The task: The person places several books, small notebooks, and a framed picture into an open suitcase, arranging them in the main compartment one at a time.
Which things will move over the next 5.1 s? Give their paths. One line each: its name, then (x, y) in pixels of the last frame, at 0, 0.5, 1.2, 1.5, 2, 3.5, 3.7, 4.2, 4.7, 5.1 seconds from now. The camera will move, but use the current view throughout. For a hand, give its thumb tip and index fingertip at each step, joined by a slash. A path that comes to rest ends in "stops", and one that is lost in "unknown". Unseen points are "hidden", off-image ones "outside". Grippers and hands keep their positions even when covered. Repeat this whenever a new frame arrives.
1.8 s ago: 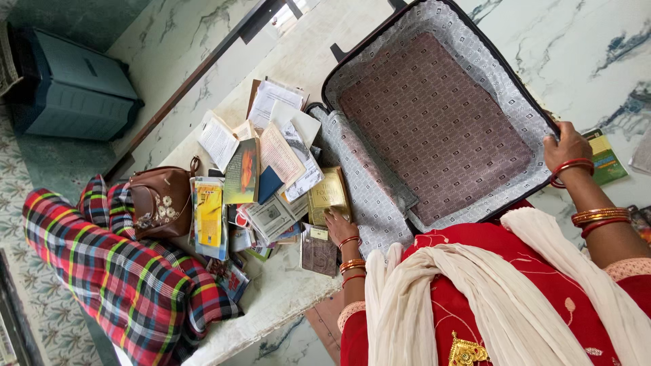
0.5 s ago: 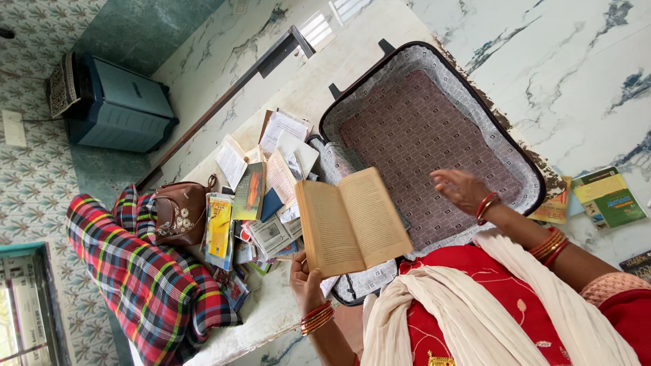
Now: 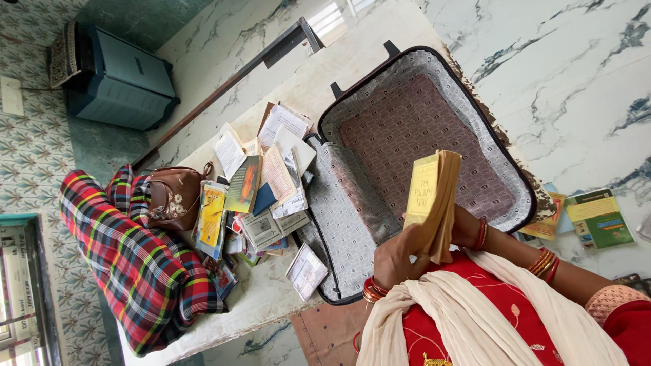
olive-yellow book The Fourth Way: (432, 203) (412, 221) (417, 199) (418, 211) (424, 193) (369, 149) stops
left hand: (426, 250)/(419, 227) (407, 226)/(395, 213) (411, 223)/(391, 212) (399, 237)/(408, 225) (395, 246)/(371, 230) (387, 249)/(379, 231) (386, 248)/(378, 230) (395, 241)/(384, 230) (323, 266)/(300, 271) (320, 273)/(310, 273)
right hand: (436, 195)/(411, 208) (431, 208)/(410, 215) (443, 209)/(429, 201) (445, 209)/(430, 187) (427, 192)/(433, 170) (384, 156)/(390, 151) (387, 157)/(389, 151) (386, 172)/(389, 154) (427, 231)/(427, 223) (422, 232)/(422, 222)

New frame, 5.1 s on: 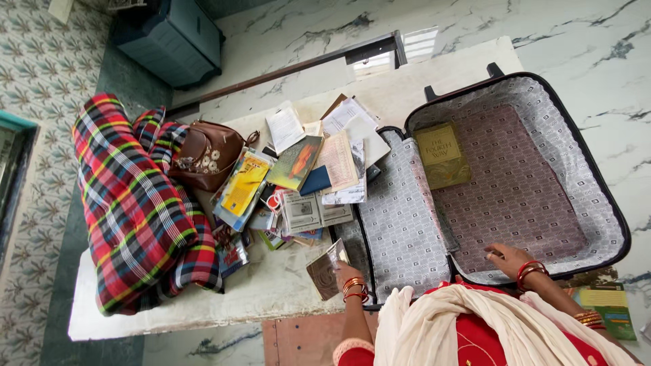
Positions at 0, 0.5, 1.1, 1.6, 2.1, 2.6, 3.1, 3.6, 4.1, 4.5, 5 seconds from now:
brown book with pale label: (329, 269) (379, 199) (499, 209) (512, 131) (494, 125) (484, 134) stops
white and grey booklet: (349, 190) (349, 190) (349, 190) (349, 190) (349, 190) (349, 190) (349, 190) (343, 185) (363, 193) (439, 198) (484, 223)
left hand: (347, 265)/(335, 261) (379, 235)/(375, 215) (500, 254)/(498, 222) (461, 257)/(448, 231) (463, 252)/(450, 225) (491, 229)/(472, 197) (397, 203)/(371, 193) (342, 185)/(345, 190) (370, 209)/(374, 213) (453, 241)/(450, 233) (456, 242)/(454, 234)
right hand: (484, 254)/(482, 245) (476, 245)/(467, 238) (513, 227)/(506, 212) (517, 155)/(527, 147) (492, 149)/(513, 138) (483, 181)/(497, 162) (477, 251)/(469, 244) (479, 236)/(476, 228) (465, 236)/(461, 229) (461, 226)/(450, 220) (508, 231)/(503, 225)

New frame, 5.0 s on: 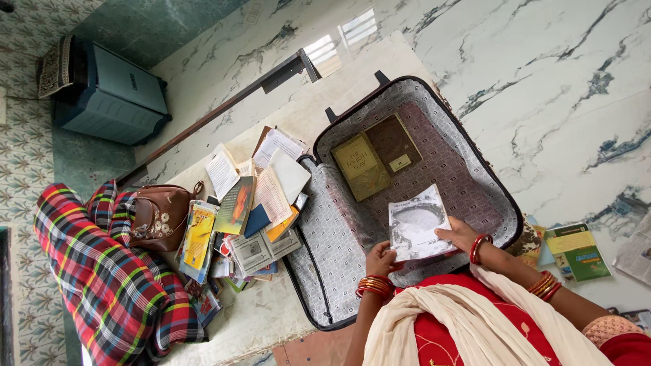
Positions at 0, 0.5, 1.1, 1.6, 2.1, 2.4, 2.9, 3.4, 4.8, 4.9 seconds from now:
white and grey booklet: (420, 224) (409, 155) (420, 145) (412, 141) (400, 142) stops
orange book Dowsing for Beginners: (283, 226) (283, 226) (283, 226) (283, 226) (283, 226) (285, 227) (281, 223) (283, 230) (427, 166) (424, 152)
left hand: (394, 251)/(393, 242) (395, 192)/(389, 180) (403, 184)/(399, 175) (406, 197)/(404, 196) (350, 200)/(356, 199) (293, 217)/(299, 220) (284, 225)/(289, 225) (282, 237)/(287, 237) (428, 227)/(429, 227) (429, 228)/(431, 229)
right hand: (434, 231)/(433, 224) (436, 167)/(437, 157) (445, 159)/(445, 144) (439, 151)/(434, 138) (418, 183)/(420, 165) (412, 227)/(409, 220) (414, 223)/(410, 219) (416, 229)/(413, 224) (443, 193)/(445, 179) (444, 179)/(448, 161)

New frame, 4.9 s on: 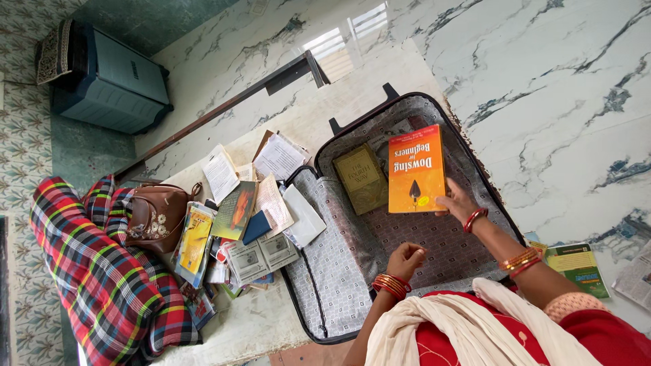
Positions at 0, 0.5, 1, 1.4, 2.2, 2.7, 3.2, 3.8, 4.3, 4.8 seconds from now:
orange book Dowsing for Beginners: (416, 170) (405, 160) stops
yellow booklet with pale back: (274, 205) (274, 205) (274, 205) (274, 205) (274, 215) (276, 231) (374, 222) (418, 184) (407, 160) (405, 163)
blue DVD case with white back: (303, 217) (303, 217) (303, 217) (298, 225) stops
left hand: (420, 251)/(422, 251) (412, 252)/(411, 252) (347, 229)/(347, 228) (325, 221)/(314, 217) (303, 236)/(286, 231) (291, 257)/(280, 248) (386, 269)/(384, 251) (415, 277)/(407, 261) (406, 262)/(398, 249) (352, 238)/(346, 231)
right hand: (435, 200)/(441, 181) (428, 178)/(434, 167) (424, 203)/(431, 188) (432, 253)/(430, 249) (423, 260)/(426, 253) (409, 259)/(410, 251) (420, 227)/(405, 233) (432, 190)/(428, 184) (442, 172)/(440, 164) (428, 181)/(440, 161)

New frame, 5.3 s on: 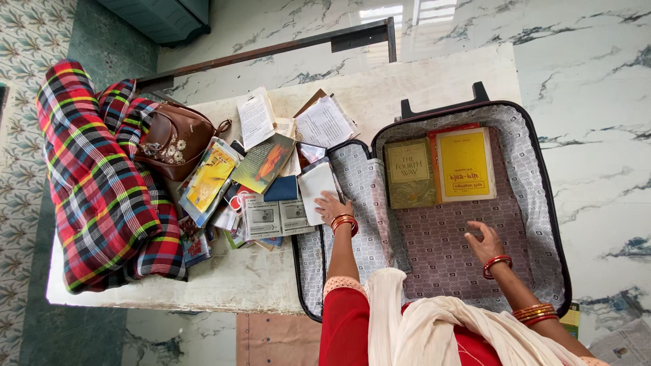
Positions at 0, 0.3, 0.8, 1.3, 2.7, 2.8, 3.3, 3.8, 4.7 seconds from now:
blue DVD case with white back: (321, 192) (315, 197) (320, 200) (447, 249) (461, 149) (468, 148) stops
camera manuals in clear plastic sleeve: (279, 217) (279, 217) (279, 217) (279, 217) (279, 217) (279, 217) (279, 217) (286, 202) (314, 235)
left hand: (349, 204)/(321, 192) (339, 209)/(315, 194) (320, 219)/(314, 208) (422, 268)/(414, 253) (426, 289)/(420, 280) (426, 287)/(422, 279) (328, 245)/(328, 243) (267, 216)/(246, 213) (285, 257)/(291, 247)
right hand: (464, 233)/(468, 220) (463, 233)/(461, 227) (451, 238)/(447, 232) (464, 256)/(463, 242) (471, 183)/(479, 170) (470, 190)/(475, 180) (410, 248)/(405, 243) (391, 251)/(398, 240) (390, 260)/(406, 243)

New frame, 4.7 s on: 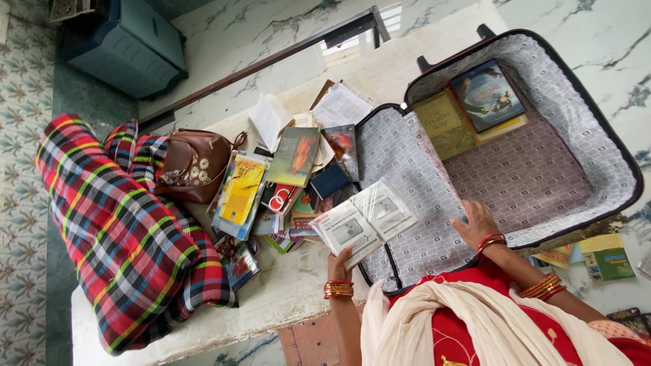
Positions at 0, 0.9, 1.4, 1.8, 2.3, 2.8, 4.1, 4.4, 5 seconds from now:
camera manuals in clear plastic sleeve: (364, 223) (513, 193) (466, 188) (463, 186) (467, 183) (472, 198) (478, 193) stops
colourful book Science of Self Realization: (304, 216) (304, 216) (304, 216) (304, 216) (304, 216) (304, 216) (314, 219) (315, 222) (407, 204)
left hand: (348, 246)/(348, 238) (490, 224)/(486, 227) (488, 231)/(485, 227) (500, 233)/(493, 229) (505, 245)/(487, 242) (502, 267)/(486, 266) (313, 215)/(321, 221) (316, 229)/(321, 234) (406, 238)/(406, 233)
right hand: (452, 220)/(461, 199) (578, 187)/(568, 184) (507, 183)/(512, 170) (509, 178)/(508, 167) (508, 176)/(509, 167) (508, 198)/(515, 189) (487, 206)/(485, 200) (484, 213)/(481, 209) (525, 173)/(490, 178)

